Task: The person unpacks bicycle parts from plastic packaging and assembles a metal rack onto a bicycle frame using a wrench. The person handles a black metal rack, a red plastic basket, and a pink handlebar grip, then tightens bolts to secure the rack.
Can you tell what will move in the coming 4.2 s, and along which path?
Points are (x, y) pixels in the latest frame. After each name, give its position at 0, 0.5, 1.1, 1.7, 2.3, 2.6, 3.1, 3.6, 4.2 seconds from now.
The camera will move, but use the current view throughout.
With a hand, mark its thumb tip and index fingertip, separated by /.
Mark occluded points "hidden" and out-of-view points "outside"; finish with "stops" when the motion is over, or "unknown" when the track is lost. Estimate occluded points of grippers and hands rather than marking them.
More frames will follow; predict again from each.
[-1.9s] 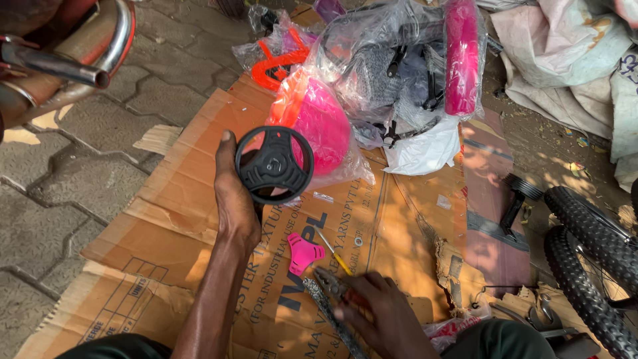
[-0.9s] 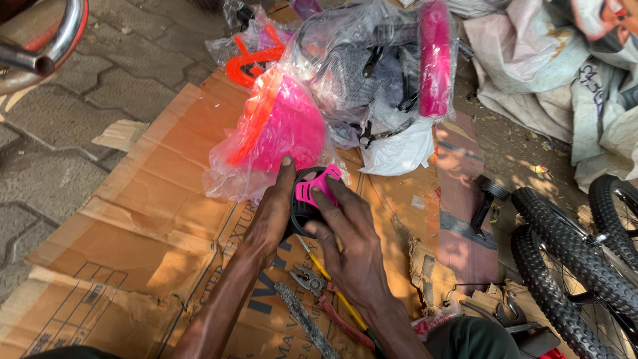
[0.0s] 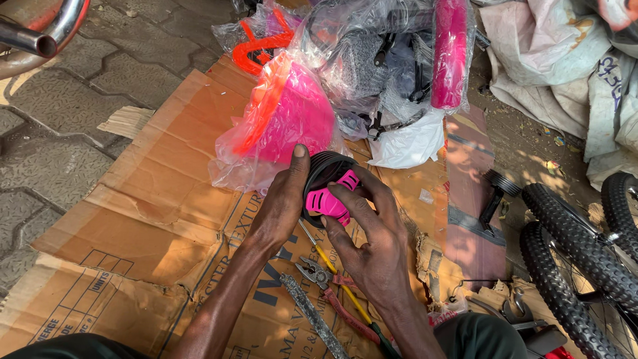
black training wheel with bracket: (329, 186) (335, 188) (343, 192) (334, 189) (318, 165) (316, 169) (344, 150) (459, 161) (501, 182)
pink plastic hub cap: (331, 198) (341, 198) (354, 206) (336, 202) (323, 171) (320, 175) (338, 143) (460, 150) (500, 170)
left hand: (296, 149)/(330, 172) (308, 152)/(334, 171) (352, 228)/(354, 188) (342, 211)/(335, 175) (311, 167)/(309, 147) (307, 170)/(304, 147) (276, 144)/(312, 142) (255, 171)/(273, 211) (291, 204)/(291, 215)
right hand: (325, 225)/(332, 188) (333, 220)/(340, 193) (374, 204)/(381, 187) (349, 189)/(344, 166) (319, 196)/(342, 136) (314, 195)/(343, 143) (343, 217)/(340, 213) (445, 207)/(441, 205) (455, 214)/(470, 202)

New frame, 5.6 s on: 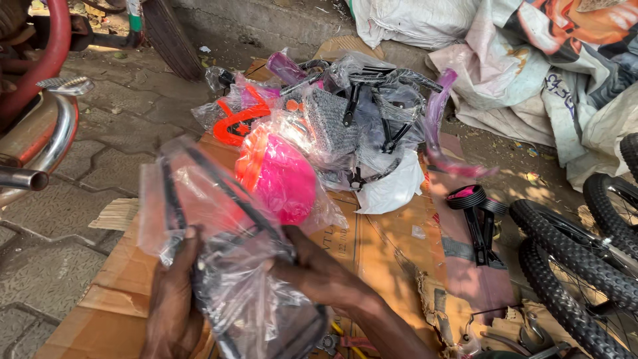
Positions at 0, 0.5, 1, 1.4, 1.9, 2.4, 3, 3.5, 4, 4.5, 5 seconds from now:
black metal bicycle rack: (234, 254) (216, 267) (217, 273) (220, 270) (213, 274) (231, 267) (212, 246) (179, 226) (186, 220) (182, 226) (177, 234)
clear plastic rack bag: (234, 261) (226, 276) (228, 282) (230, 281) (225, 287) (236, 282) (230, 253) (399, 235) (304, 283) (266, 331) outside
bubble-wrapped black and orange seat pad: (327, 125) (334, 114) (376, 115) (357, 108) (410, 119) (379, 275) (330, 341) stops
left hand: (186, 239)/(209, 236) (194, 260)/(181, 249) (191, 252)/(178, 254) (192, 253)/(174, 259) (192, 253)/(174, 257) (203, 262)/(201, 248) (214, 260)/(237, 257) (175, 258)/(199, 259) (177, 255)/(180, 265) (200, 242)/(193, 247) (194, 239)/(195, 245)
right hand: (278, 271)/(283, 239) (316, 154)/(346, 118) (387, 157)/(401, 139) (349, 124)/(404, 93) (453, 90)/(463, 78) (450, 306)/(472, 284) (278, 269)/(272, 257) (514, 252)/(510, 239) (314, 290)/(322, 268) (265, 343)/(278, 311) outside/(217, 339)

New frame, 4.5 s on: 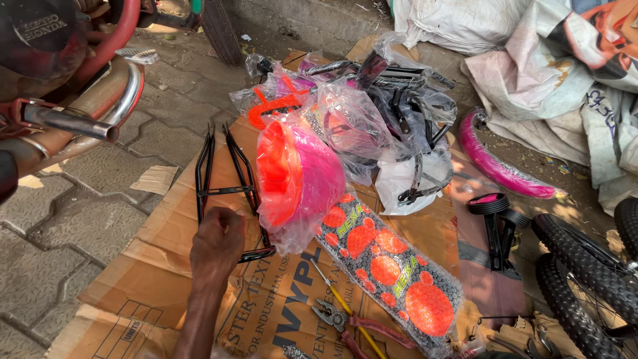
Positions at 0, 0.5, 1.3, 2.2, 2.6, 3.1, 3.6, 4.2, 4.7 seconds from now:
black metal bicycle rack: (229, 194) (213, 207) (206, 202) (229, 196) (268, 196) (293, 156) stops
clear plastic rack bag: (294, 298) (250, 343) hidden hidden hidden hidden hidden hidden hidden
bubble-wrapped black and orange seat pad: (389, 264) (389, 264) (389, 264) (389, 264) (389, 264) (395, 233) (409, 229) (327, 239) (324, 256)
bagged red and pink basket: (299, 177) (299, 177) (299, 177) (375, 155) (486, 223) (479, 221) stops
left hand: (243, 211)/(234, 216) (239, 208)/(237, 214) (235, 224)/(209, 216) (219, 242)/(222, 225) (237, 247)/(237, 226) (236, 206)/(234, 210) (297, 207)/(296, 197) (302, 205)/(298, 191) (296, 193)/(287, 187)
right hand: (292, 309)/(305, 283) (229, 339)/(250, 299) (209, 336)/(214, 318) (412, 210)/(413, 190) (499, 253)/(533, 232) (353, 269)/(385, 216) (418, 231)/(405, 223) (348, 222)/(361, 183) (335, 212)/(344, 201)

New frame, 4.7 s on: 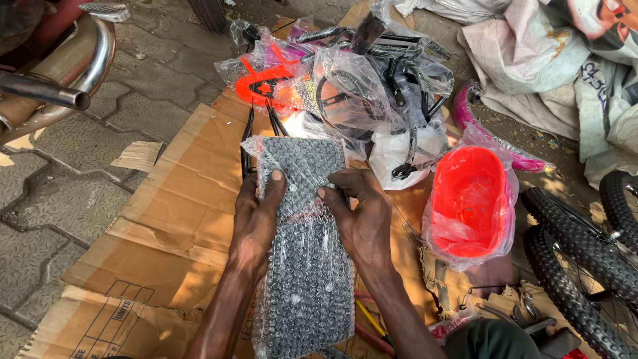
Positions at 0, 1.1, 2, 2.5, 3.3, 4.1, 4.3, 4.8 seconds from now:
bubble-wrapped black and orange seat pad: (304, 247) (391, 217) (381, 217) (382, 227) (353, 239) (344, 244) (345, 244) (348, 249)
left hand: (279, 173)/(271, 168) (317, 222)/(300, 191) (303, 205)/(301, 194) (300, 206)/(304, 203) (296, 205)/(294, 192) (294, 195)/(278, 198) (295, 199)/(288, 202) (296, 199)/(291, 201)
right hand: (322, 194)/(332, 182) (346, 197)/(351, 199) (345, 223)/(337, 194) (352, 208)/(338, 197) (543, 179)/(533, 174) (322, 213)/(322, 208) (324, 219)/(319, 203) (315, 218)/(320, 203)

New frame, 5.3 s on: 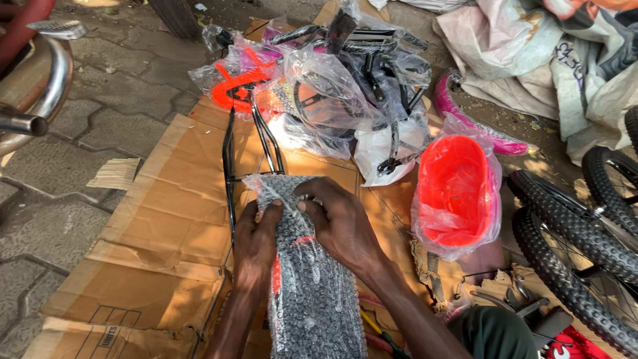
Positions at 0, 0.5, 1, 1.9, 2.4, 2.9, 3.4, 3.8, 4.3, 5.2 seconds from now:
black metal bicycle rack: (249, 170) (249, 170) (282, 259) (314, 185) (297, 172) (301, 172) (290, 172) (310, 172) (220, 302) (253, 288)
bubble-wrapped black and orange seat pad: (309, 267) (95, 166) (73, 154) (263, 133) (278, 153) (282, 151) (278, 152) (290, 146) (244, 250) (265, 252)
left hand: (277, 207)/(275, 201) outside outside (209, 98)/(209, 96) (210, 124)/(198, 107) (223, 146)/(214, 122) (206, 143)/(208, 136) (303, 224)/(252, 118) (334, 253)/(290, 171) (345, 267)/(318, 206)
right hand: (307, 205)/(303, 195) (319, 266)/(327, 231) (321, 301)/(312, 281) (354, 132)/(341, 106) (351, 115)/(343, 86) (357, 118)/(356, 66) (345, 112)/(352, 105) (374, 124)/(341, 123) (348, 227)/(328, 231) (352, 253)/(346, 249)

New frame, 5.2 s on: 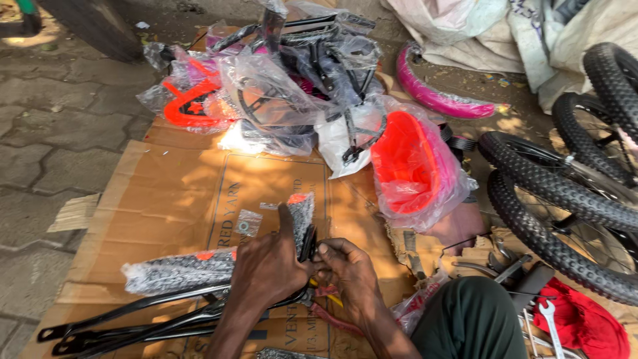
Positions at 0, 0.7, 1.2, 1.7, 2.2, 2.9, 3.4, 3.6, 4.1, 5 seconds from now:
left hand: (308, 264)/(273, 207) (301, 263)/(272, 203) (300, 263)/(272, 205) (296, 265)/(271, 206) (298, 265)/(271, 204) (299, 261)/(272, 202) (297, 260)/(272, 204) (296, 262)/(271, 203) (295, 273)/(272, 206) (284, 268)/(277, 210)
right hand: (319, 247)/(314, 244) (311, 252)/(310, 243) (311, 250)/(308, 244) (308, 250)/(306, 242) (311, 246)/(309, 250) (317, 260)/(311, 237) (314, 249)/(315, 252) (317, 249)/(315, 248) (307, 273)/(308, 263) (319, 256)/(318, 250)

